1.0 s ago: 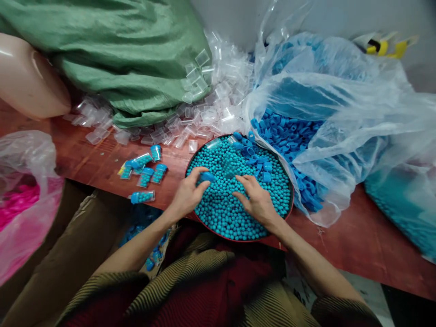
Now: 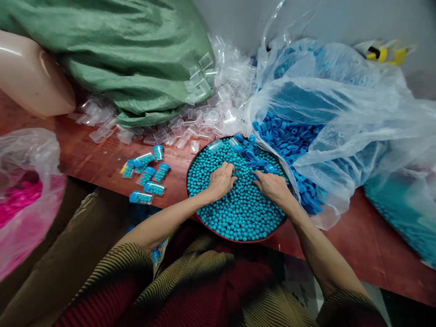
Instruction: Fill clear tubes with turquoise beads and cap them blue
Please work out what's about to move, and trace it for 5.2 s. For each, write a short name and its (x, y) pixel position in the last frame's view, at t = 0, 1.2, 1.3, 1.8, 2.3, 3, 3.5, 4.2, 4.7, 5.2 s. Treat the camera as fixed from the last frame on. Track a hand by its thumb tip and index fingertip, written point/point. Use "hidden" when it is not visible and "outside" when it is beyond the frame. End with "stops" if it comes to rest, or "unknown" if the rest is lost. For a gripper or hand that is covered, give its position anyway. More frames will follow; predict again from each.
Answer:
clear plastic tube: (230, 175) (231, 181) (232, 182) (234, 183) (233, 183) (234, 184) (235, 187) (232, 188) (232, 186) (231, 190)
blue cap: (258, 174) (244, 176) (239, 176) (239, 177) (239, 175) (239, 182) (239, 185) (234, 185) (234, 183) (231, 186)
left hand: (235, 178)/(234, 172) (235, 184)/(237, 174) (237, 184)/(238, 173) (239, 186)/(242, 170) (238, 188)/(237, 169) (239, 188)/(240, 175) (239, 196)/(242, 177) (239, 193)/(239, 182) (235, 192)/(237, 176) (237, 190)/(235, 185)
right hand: (254, 181)/(255, 175) (250, 178)/(247, 174) (245, 178)/(242, 175) (245, 181)/(240, 180) (245, 183)/(239, 172) (247, 190)/(235, 182) (243, 188)/(240, 185) (241, 189)/(236, 189) (241, 187)/(236, 184) (223, 205)/(228, 181)

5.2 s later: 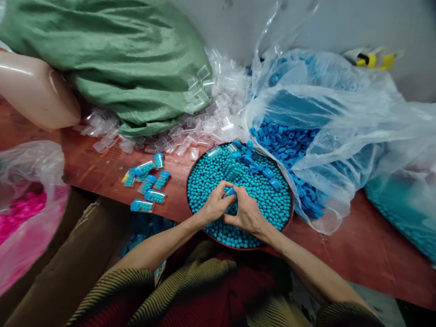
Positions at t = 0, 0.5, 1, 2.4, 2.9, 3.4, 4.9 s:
clear plastic tube: (230, 196) (193, 185) (168, 184) stops
blue cap: (231, 192) (198, 183) (173, 180) stops
clear plastic tube: hidden hidden (226, 173) (235, 175) (234, 179) (234, 183) (230, 190)
blue cap: hidden hidden (254, 165) (242, 172) (239, 175) (238, 178) (233, 187)
left hand: (236, 196)/(235, 191) (198, 187)/(199, 179) (226, 175)/(227, 169) (235, 179)/(236, 179) (236, 182)/(238, 172) (239, 189)/(239, 170) (237, 190)/(237, 183)
right hand: (223, 211)/(228, 187) (224, 207)/(221, 203) (257, 169)/(252, 174) (245, 174)/(240, 169) (242, 177)/(237, 177) (244, 182)/(239, 182) (241, 191)/(235, 190)

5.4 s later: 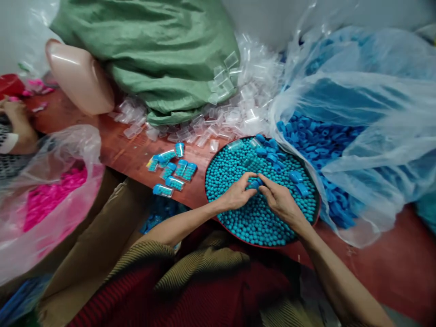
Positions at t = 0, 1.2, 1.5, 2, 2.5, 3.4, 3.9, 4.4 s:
clear plastic tube: (253, 184) (201, 167) (189, 163) stops
blue cap: (256, 183) (206, 169) (195, 166) stops
clear plastic tube: hidden hidden (252, 167) (258, 166) (259, 165) (265, 176) (261, 178) (259, 181)
blue cap: (302, 189) (298, 174) (280, 170) (272, 163) (282, 169) (279, 168) (275, 175) (273, 177)
left hand: (257, 191)/(260, 177) (205, 164)/(206, 159) (255, 171)/(255, 162) (261, 172)/(257, 163) (259, 168)/(258, 165) (267, 180)/(268, 177) (262, 182)/(263, 175) (260, 185)/(264, 175)
right hand: (257, 189)/(254, 176) (297, 178)/(301, 175) (277, 175)/(279, 170) (272, 168)/(271, 161) (282, 172)/(278, 167) (279, 174)/(273, 163) (278, 180)/(270, 175) (279, 183)/(272, 180)

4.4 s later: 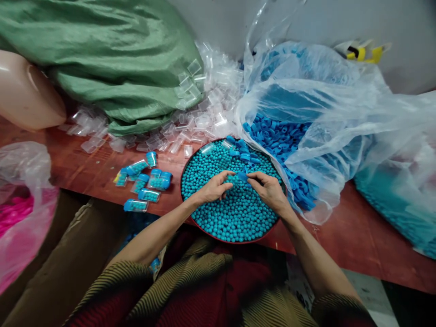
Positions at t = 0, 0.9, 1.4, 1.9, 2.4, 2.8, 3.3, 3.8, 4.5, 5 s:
clear plastic tube: (232, 181) (232, 187) (232, 189) (229, 187) (220, 190) (194, 197) (160, 206) stops
blue cap: (243, 176) (237, 182) (236, 185) (231, 182) (220, 187) (197, 193) (168, 202) stops
clear plastic tube: hidden hidden hidden hidden hidden hidden (223, 160) (230, 166) (232, 167) (232, 171)
blue cap: hidden hidden hidden hidden hidden (246, 175) (235, 179) (231, 185) (242, 163) (237, 169)
left hand: (234, 185)/(236, 175) (238, 189)/(238, 176) (237, 190)/(238, 182) (233, 188)/(234, 175) (225, 189)/(226, 185) (160, 179)/(160, 173) (229, 163)/(226, 157) (234, 170)/(231, 162) (234, 169)/(235, 166) (239, 177)/(237, 162)
right hand: (249, 180)/(243, 179) (242, 185)/(238, 187) (244, 189)/(239, 185) (222, 202)/(230, 173) (219, 202)/(220, 180) (256, 180)/(244, 177) (239, 182)/(240, 181) (236, 190)/(234, 189) (248, 167)/(243, 163) (240, 170)/(238, 174)

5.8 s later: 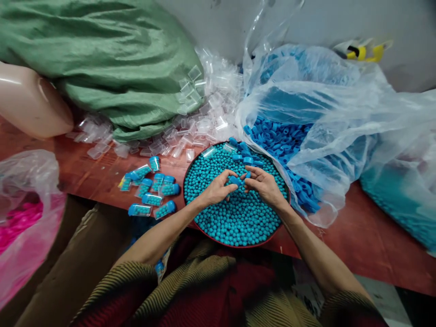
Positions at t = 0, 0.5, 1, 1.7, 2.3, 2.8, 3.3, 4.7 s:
clear plastic tube: (233, 183) (235, 185) (232, 187) (211, 189) hidden hidden hidden hidden
blue cap: (238, 182) (236, 180) (233, 181) (211, 184) hidden hidden hidden hidden
left hand: (237, 186)/(238, 177) (238, 188)/(240, 173) (235, 186)/(234, 177) (214, 187)/(216, 182) (179, 157)/(178, 147) (164, 185)/(167, 178) (193, 145)/(195, 148) (217, 180)/(214, 174)
right hand: (245, 179)/(242, 167) (226, 198)/(233, 173) (225, 199)/(230, 174) (208, 205)/(211, 175) (209, 155)/(206, 149) (210, 161)/(212, 163) (209, 138)/(213, 130) (217, 174)/(217, 169)

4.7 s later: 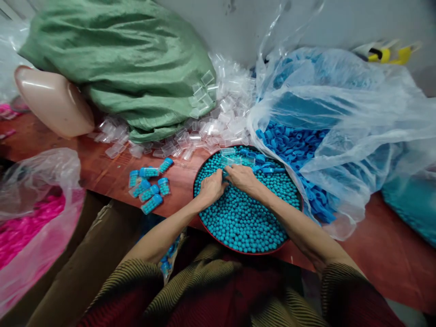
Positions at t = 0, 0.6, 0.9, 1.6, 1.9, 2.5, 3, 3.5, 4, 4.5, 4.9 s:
clear plastic tube: (224, 178) (228, 188) (232, 190) (236, 195) (234, 196) (232, 197) (234, 192) (227, 192) (232, 200) (236, 205) (236, 205)
clear plastic tube: hidden (245, 188) (249, 184) (244, 179) (244, 179) (241, 176) (240, 181) (230, 187) (232, 194) (237, 197) hidden
left hand: (227, 183)/(223, 177) (230, 191)/(231, 185) (229, 192)/(231, 187) (231, 201)/(236, 195) (230, 200)/(234, 193) (231, 204)/(232, 199) (240, 199)/(237, 187) (232, 201)/(230, 181) (231, 204)/(232, 192) (233, 207)/(237, 184) (231, 206)/(234, 192)
right hand: (227, 177)/(226, 172) (255, 189)/(251, 181) (259, 190)/(255, 184) (240, 199)/(235, 195) (242, 197)/(236, 197) (243, 184)/(237, 171) (238, 186)/(236, 176) (232, 194)/(231, 195) (236, 168)/(237, 165) (240, 183)/(232, 182) (219, 183)/(214, 177)

